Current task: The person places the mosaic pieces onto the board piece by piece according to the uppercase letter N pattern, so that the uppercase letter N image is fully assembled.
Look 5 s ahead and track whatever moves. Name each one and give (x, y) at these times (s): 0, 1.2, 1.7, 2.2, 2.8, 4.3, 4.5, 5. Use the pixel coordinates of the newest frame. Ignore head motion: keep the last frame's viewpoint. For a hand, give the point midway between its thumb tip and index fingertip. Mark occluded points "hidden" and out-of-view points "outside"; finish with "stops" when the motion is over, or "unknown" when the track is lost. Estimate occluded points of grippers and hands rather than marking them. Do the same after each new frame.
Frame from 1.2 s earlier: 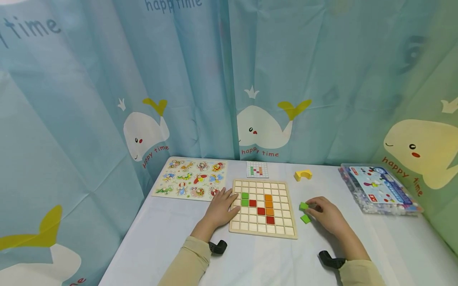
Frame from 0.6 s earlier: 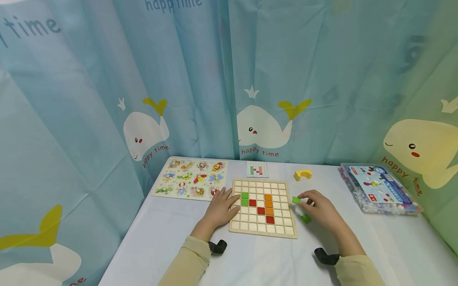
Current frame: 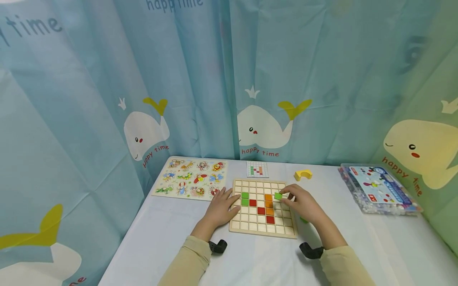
green square mosaic tile: (278, 196) (246, 207) stops
right hand: (288, 197) (256, 208) (254, 210) (254, 210) (254, 210) (301, 202) (309, 205) (318, 210)

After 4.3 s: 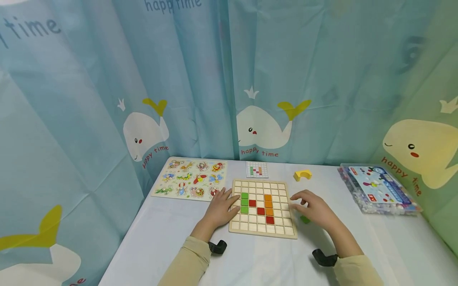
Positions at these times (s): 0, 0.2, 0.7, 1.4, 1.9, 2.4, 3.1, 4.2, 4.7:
green square mosaic tile: (305, 219) (305, 219) (305, 219) (305, 218) (305, 218) (305, 218) (302, 210) (267, 207) (254, 211)
right hand: (300, 203) (309, 205) (318, 210) (315, 217) (315, 219) (316, 219) (313, 212) (278, 210) (265, 214)

